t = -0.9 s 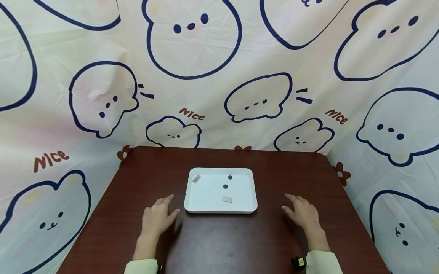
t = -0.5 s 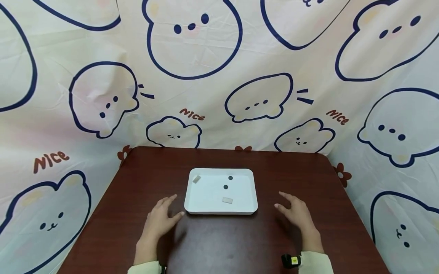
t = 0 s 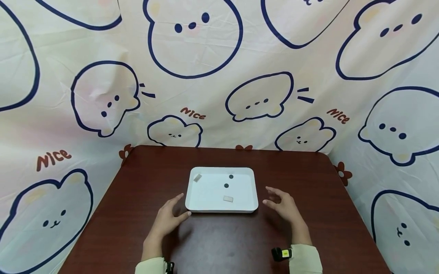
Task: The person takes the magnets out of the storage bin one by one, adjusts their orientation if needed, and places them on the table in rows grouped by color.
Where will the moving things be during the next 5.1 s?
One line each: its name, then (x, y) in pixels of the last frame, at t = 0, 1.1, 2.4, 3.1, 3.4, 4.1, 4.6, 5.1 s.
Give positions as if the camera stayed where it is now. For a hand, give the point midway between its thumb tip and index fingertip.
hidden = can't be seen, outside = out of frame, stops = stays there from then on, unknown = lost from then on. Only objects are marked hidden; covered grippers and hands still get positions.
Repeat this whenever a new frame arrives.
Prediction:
silver rectangular magnet: (228, 199) (228, 199) (228, 199) (228, 199) (228, 199) (231, 196) (231, 195) (242, 193)
right hand: (260, 194) (238, 188) (225, 196) (224, 201) (226, 201) (227, 197) (227, 196) (238, 195)

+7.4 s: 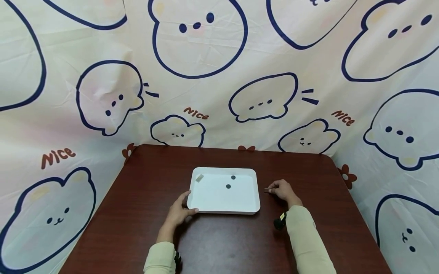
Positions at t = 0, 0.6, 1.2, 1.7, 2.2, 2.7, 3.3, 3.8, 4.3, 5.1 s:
right hand: (265, 190) (265, 189) (265, 187) (257, 185) (248, 183) (234, 182) (218, 181) (207, 181) (199, 180) (197, 180)

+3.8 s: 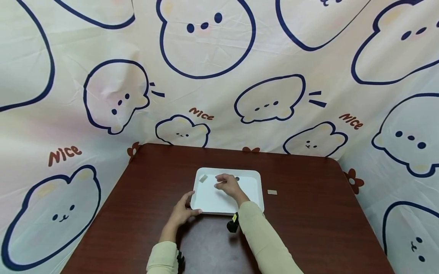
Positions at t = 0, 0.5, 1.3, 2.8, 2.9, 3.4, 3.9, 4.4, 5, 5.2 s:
silver rectangular magnet: (203, 178) (203, 178) (203, 178) (201, 189) (201, 190) (203, 190) (202, 188) (202, 189) (213, 191) (218, 192)
right hand: (210, 182) (203, 181) (201, 180) (201, 189) (201, 190) (203, 192) (202, 189) (202, 190) (211, 192) (216, 193)

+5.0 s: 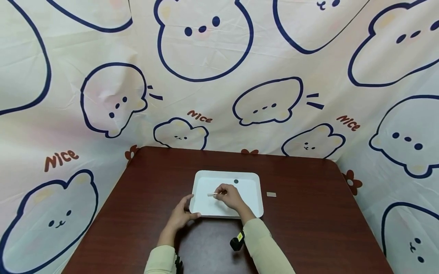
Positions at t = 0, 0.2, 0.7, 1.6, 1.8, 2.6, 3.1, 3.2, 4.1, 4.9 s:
silver rectangular magnet: (212, 194) (217, 195) (230, 193) (252, 193) (255, 194) (280, 197) (291, 195) (292, 195) stops
right hand: (210, 195) (215, 195) (228, 194) (249, 194) (254, 195) (278, 198) (290, 197) (291, 197) (296, 195) (295, 197)

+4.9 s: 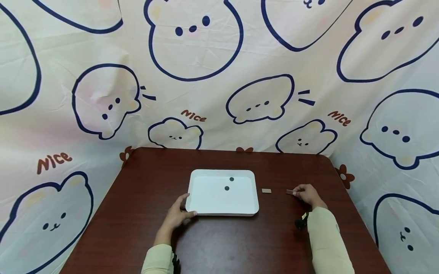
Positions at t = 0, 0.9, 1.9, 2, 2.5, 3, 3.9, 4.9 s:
right hand: (290, 193) (290, 191) (281, 188) (278, 188) (267, 187) (258, 185) (241, 185) (228, 187)

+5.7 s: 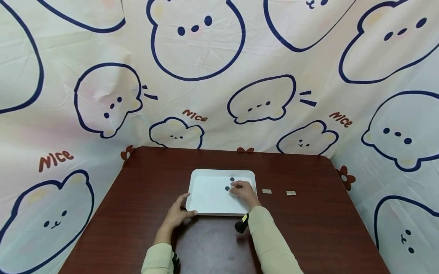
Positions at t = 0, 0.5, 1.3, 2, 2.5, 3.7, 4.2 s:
black round magnet: (227, 188) (227, 188) (227, 189) (226, 188) (226, 187) (233, 193) (242, 193)
right hand: (225, 188) (225, 188) (223, 190) (222, 189) (222, 189) (229, 194) (238, 195)

